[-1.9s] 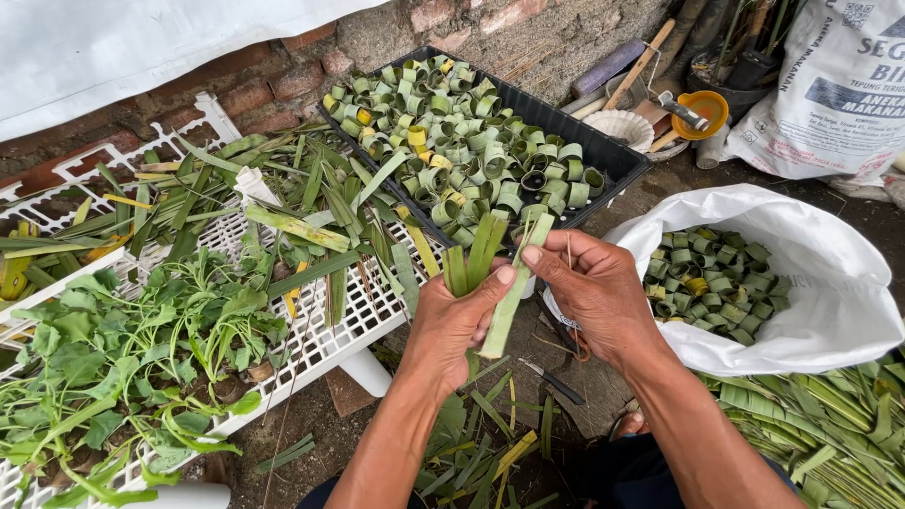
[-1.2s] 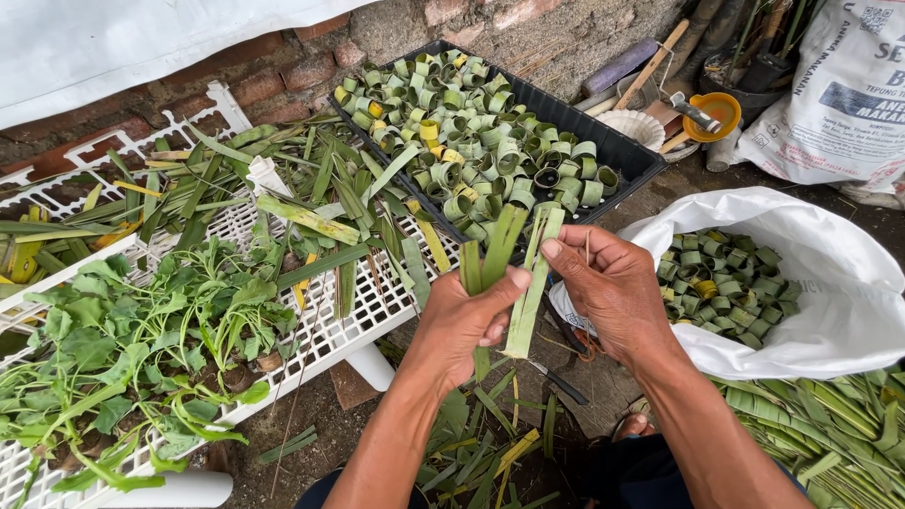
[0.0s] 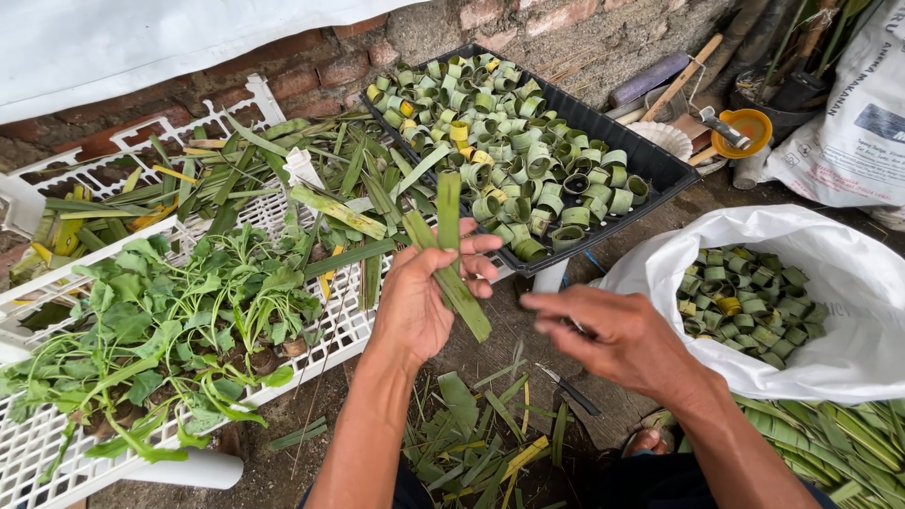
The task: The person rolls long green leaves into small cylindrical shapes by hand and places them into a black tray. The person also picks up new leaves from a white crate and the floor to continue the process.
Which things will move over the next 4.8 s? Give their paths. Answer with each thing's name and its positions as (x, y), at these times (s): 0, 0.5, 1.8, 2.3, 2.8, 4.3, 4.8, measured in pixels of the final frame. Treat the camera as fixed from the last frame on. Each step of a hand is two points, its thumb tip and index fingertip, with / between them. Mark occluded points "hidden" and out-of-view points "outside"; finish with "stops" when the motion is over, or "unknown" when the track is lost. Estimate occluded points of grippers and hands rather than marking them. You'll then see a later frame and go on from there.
pale green leaf strip: (452, 283) (546, 283) (575, 281) (551, 289) (555, 290) (549, 288) (518, 272)
green leaf strip: (448, 215) (530, 284) (553, 258) (502, 242) (526, 252) (535, 266) (489, 237)
thin wooden pin stick: hidden (584, 279) hidden hidden (607, 270) hidden hidden
left hand: (455, 254)/(472, 226) (536, 317)/(543, 275) (552, 297)/(565, 303) (533, 274)/(521, 245) (537, 278)/(548, 251) (545, 293)/(534, 299) (517, 264)/(510, 264)
right hand: (546, 333)/(520, 303) (541, 294)/(550, 230) (604, 250)/(596, 241) (565, 290)/(559, 272) (549, 291)/(555, 261) (560, 283)/(558, 269) (561, 287)/(555, 271)

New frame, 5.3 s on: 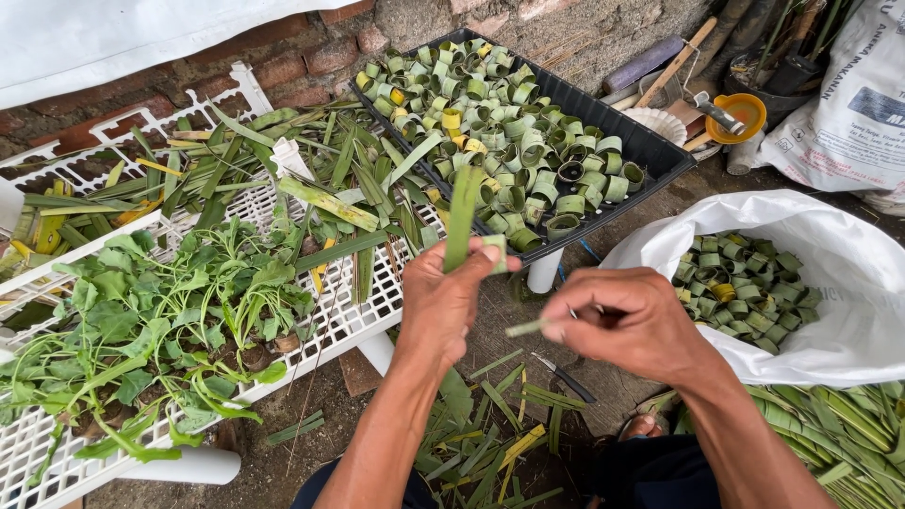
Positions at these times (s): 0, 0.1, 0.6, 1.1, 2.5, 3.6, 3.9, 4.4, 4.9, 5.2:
pale green leaf strip: (492, 253) (470, 242) (507, 253) (511, 254) (528, 266) (525, 256) (537, 241) (566, 226) (569, 202) hidden
green leaf strip: (461, 221) (438, 212) (473, 223) (494, 232) (495, 233) (567, 256) (555, 246) (568, 246) (599, 250) (512, 196)
thin wooden pin stick: hidden hidden (591, 318) (550, 280) hidden hidden hidden hidden hidden hidden
small torn leaf scrap: (525, 328) (558, 420) hidden hidden hidden hidden hidden hidden hidden hidden
left hand: (495, 248)/(494, 246) (473, 240)/(468, 234) (509, 257)/(500, 242) (518, 252)/(514, 237) (519, 279)/(527, 271) (518, 289)/(527, 272) (524, 262)/(544, 249) (544, 248)/(562, 229) (544, 222)/(565, 216) (527, 222)/(525, 201)
right hand: (548, 333)/(544, 324) (584, 404)/(577, 407) (576, 268)/(544, 246) (538, 281)/(529, 255) (552, 272)/(537, 266) (543, 275)/(530, 267) (556, 256)/(540, 243) (584, 261)/(575, 250) (670, 200)/(664, 197) (646, 204)/(635, 197)

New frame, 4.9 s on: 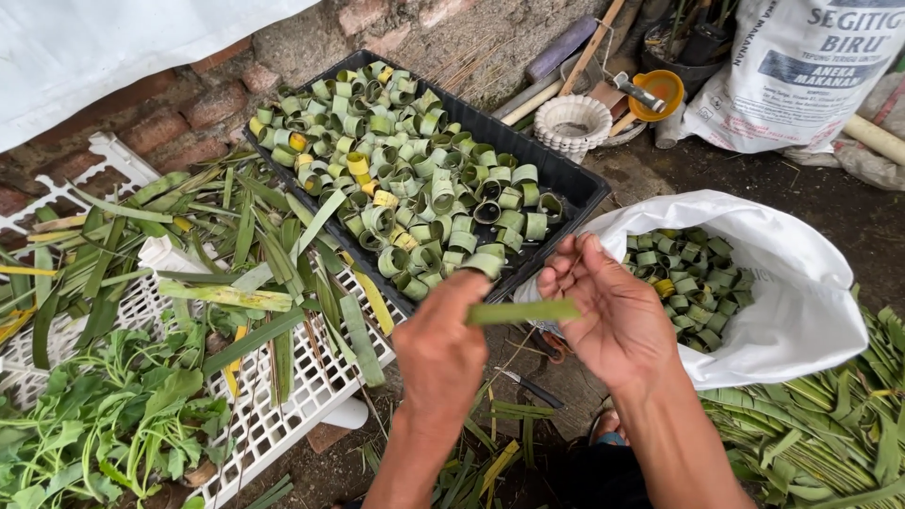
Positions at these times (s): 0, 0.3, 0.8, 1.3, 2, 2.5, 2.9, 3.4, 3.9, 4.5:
green leaf strip: (520, 312) (423, 261) (465, 321) (436, 356) (441, 371) (454, 342) (434, 356) (427, 364) (433, 371) (422, 364)
left hand: (459, 289)/(481, 280) (444, 287)/(440, 262) (439, 288)/(508, 340) (432, 379)/(435, 391) (439, 367)/(446, 394) (428, 369)/(443, 365) (402, 364)/(378, 307) (408, 366)/(413, 319) (436, 367)/(418, 341) (419, 370)/(420, 366)
right hand: (586, 246)/(580, 244) (561, 258)/(548, 251) (511, 275)/(518, 230) (457, 324)/(457, 265) (461, 315)/(444, 304) (462, 329)/(450, 315) (434, 353)/(429, 340) (424, 361)/(429, 319) (427, 374)/(431, 362) (446, 375)/(428, 359)

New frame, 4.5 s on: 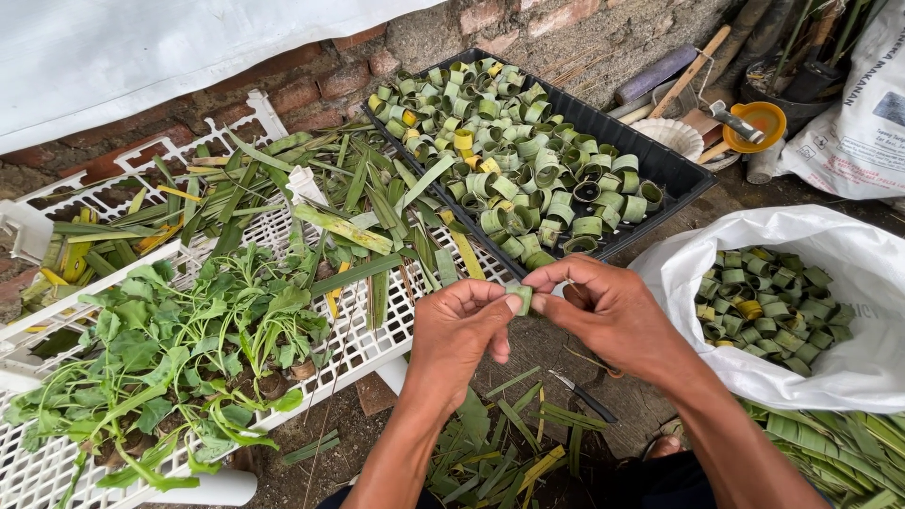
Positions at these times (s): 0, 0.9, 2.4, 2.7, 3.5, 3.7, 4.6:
green leaf strip: (519, 298) (498, 283) (530, 286) (543, 300) (547, 299) (548, 286) hidden
thin wooden pin stick: hidden hidden hidden (634, 292) (680, 284) (680, 306) hidden
left hand: (515, 304)/(515, 303) (498, 286)/(491, 282) (529, 294)/(521, 279) (543, 311)/(537, 305) (550, 309)/(550, 302) (539, 305)/(548, 300) (456, 135)/(445, 144)
right hand: (542, 310)/(527, 294) (538, 300)/(521, 270) (557, 305)/(536, 285) (582, 312)/(549, 300) (570, 311)/(547, 305) (561, 298)/(551, 295) (651, 264)/(642, 263)

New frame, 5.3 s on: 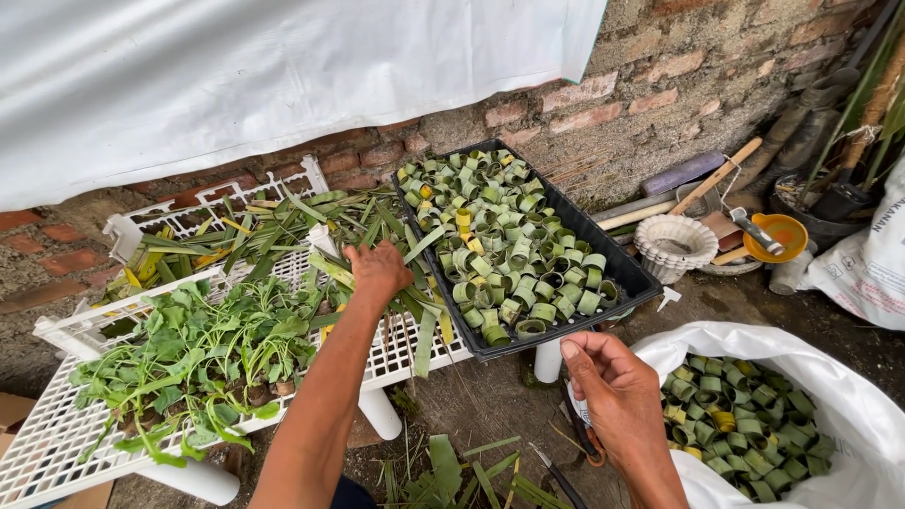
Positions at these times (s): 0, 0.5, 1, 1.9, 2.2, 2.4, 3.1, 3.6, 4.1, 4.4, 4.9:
bunch of green leaf strips: hidden (377, 227) (365, 173) (499, 332) (519, 343) (508, 334) (440, 346) (472, 343) (504, 344) (492, 347) (446, 316)
left hand: (409, 276)/(387, 263) (381, 252)/(383, 245) (385, 190)/(377, 163) (502, 344)/(517, 348) (510, 344)/(524, 322) (499, 335)/(519, 309) (444, 369)/(466, 365) (475, 386)/(497, 378) (489, 399)/(526, 347) (509, 385)/(523, 384) (474, 317)/(487, 292)
right hand: (566, 348)/(560, 346) (564, 347)/(559, 348) (559, 344)/(553, 342) (543, 359)/(541, 361) (534, 347)/(537, 344) (528, 343)/(538, 327) (440, 351)/(446, 334) (481, 345)/(526, 305) (498, 340)/(520, 345) (488, 351)/(495, 338) (519, 345)/(527, 321)

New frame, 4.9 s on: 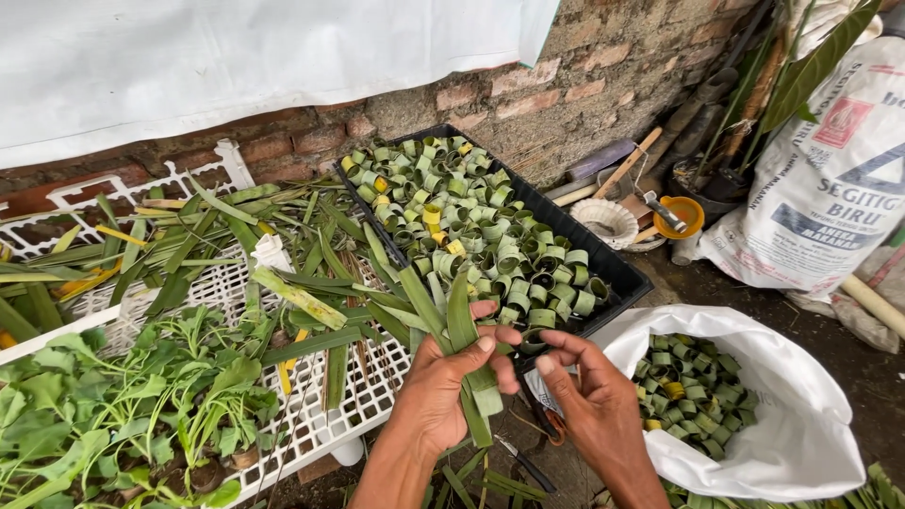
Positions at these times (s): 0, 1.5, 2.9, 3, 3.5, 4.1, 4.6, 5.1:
thin wooden pin stick: hidden (535, 385) hidden hidden hidden hidden (587, 363) (608, 360)
bunch of green leaf strips: (458, 339) (475, 337) (456, 335) (457, 335) (495, 354) stops
left hand: (498, 339)/(500, 306) (491, 338)/(491, 340) (484, 348)/(504, 349) (486, 346)/(504, 360) (543, 386)/(533, 371) (533, 375)/(545, 376) (531, 366)/(535, 368) (521, 365)/(532, 368)
right hand: (546, 364)/(543, 333) (494, 379)/(489, 366) (571, 339)/(561, 345) (550, 347)/(538, 347) (549, 351)/(544, 353) (538, 353)/(532, 355) (542, 347)/(543, 333) (566, 338)/(568, 334)

